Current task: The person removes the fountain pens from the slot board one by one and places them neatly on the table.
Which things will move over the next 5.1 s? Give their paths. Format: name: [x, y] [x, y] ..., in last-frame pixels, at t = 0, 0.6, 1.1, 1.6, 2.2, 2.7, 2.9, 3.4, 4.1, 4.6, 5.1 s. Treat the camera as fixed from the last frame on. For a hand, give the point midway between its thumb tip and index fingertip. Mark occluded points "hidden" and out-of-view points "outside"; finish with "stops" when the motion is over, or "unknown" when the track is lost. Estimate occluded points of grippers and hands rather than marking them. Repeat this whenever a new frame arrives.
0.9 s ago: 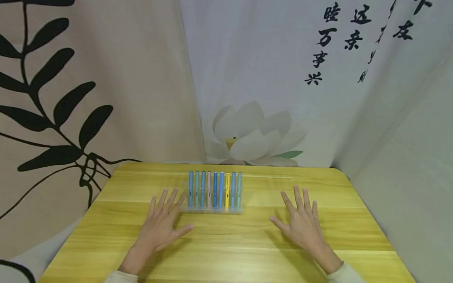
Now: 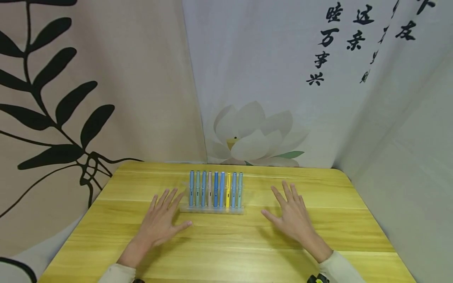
pale green fountain pen: [240, 190] [240, 190] [240, 190] [240, 190] [240, 191] [244, 193] [245, 190] [254, 191] [265, 197] [274, 205] [280, 210]
right hand: [263, 198] [250, 194] [242, 192] [236, 191] [234, 191] [238, 193] [239, 189] [247, 189] [258, 194] [266, 201] [272, 206]

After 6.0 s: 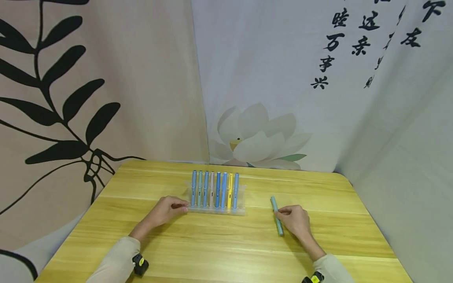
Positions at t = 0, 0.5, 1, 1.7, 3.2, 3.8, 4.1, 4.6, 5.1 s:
gray-blue fountain pen: [236, 192] [236, 192] [236, 192] [236, 192] [236, 192] [237, 188] [239, 187] [248, 187] [256, 189]
right hand: [272, 212] [271, 212] [266, 203] [247, 197] [230, 194] [232, 190] [234, 189] [243, 189] [251, 190]

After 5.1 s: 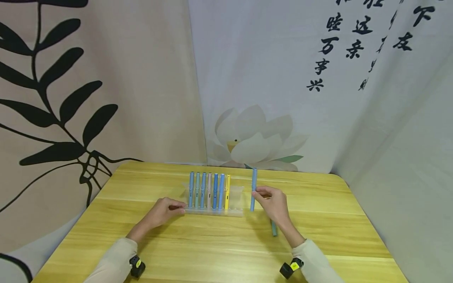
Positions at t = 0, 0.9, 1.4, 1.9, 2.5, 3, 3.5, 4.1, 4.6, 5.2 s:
gray-blue fountain pen: [253, 190] [270, 195] [276, 202] [279, 208] [279, 214] stops
right hand: [249, 191] [265, 196] [271, 203] [275, 209] [274, 214] [274, 215] [273, 211] [255, 199] [238, 197] [228, 195]

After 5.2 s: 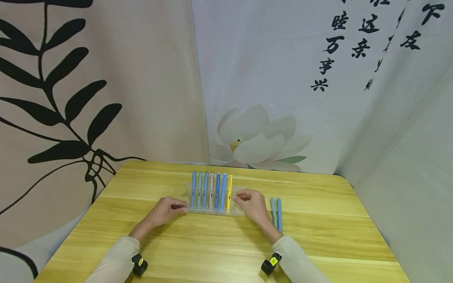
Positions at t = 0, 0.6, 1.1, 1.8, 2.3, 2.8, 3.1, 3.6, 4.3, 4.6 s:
yellow fountain pen: [229, 193] [230, 193] [230, 192] [233, 187] [244, 187] [256, 190] [263, 192] [273, 194] [287, 203] [289, 209]
right hand: [230, 195] [224, 196] [224, 196] [228, 189] [238, 189] [250, 191] [257, 192] [268, 195] [282, 204] [284, 209]

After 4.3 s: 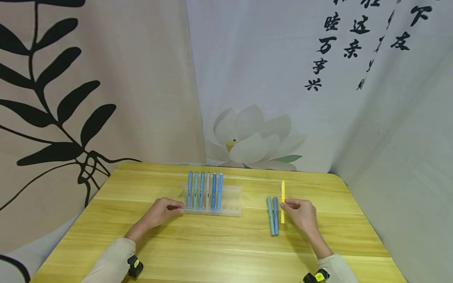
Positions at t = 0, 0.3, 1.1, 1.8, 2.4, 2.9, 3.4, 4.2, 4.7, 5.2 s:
yellow fountain pen: [283, 202] [285, 208] [288, 216] [286, 219] stops
right hand: [278, 203] [280, 208] [281, 215] [281, 216] [281, 210] [266, 200] [244, 197] [222, 196] [215, 195] [213, 197]

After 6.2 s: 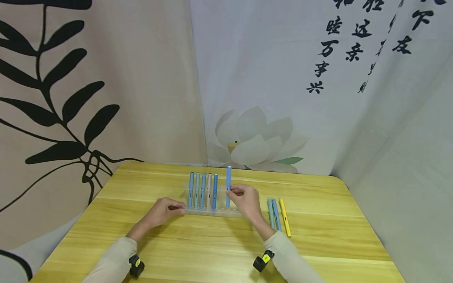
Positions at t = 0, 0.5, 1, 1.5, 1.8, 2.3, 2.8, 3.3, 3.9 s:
bright blue fountain pen: [229, 187] [239, 188] [251, 189] [264, 191] [272, 194] [286, 200] [292, 209] [292, 214] [290, 217]
right hand: [223, 190] [233, 190] [245, 192] [258, 194] [266, 196] [281, 201] [287, 210] [287, 216] [285, 218]

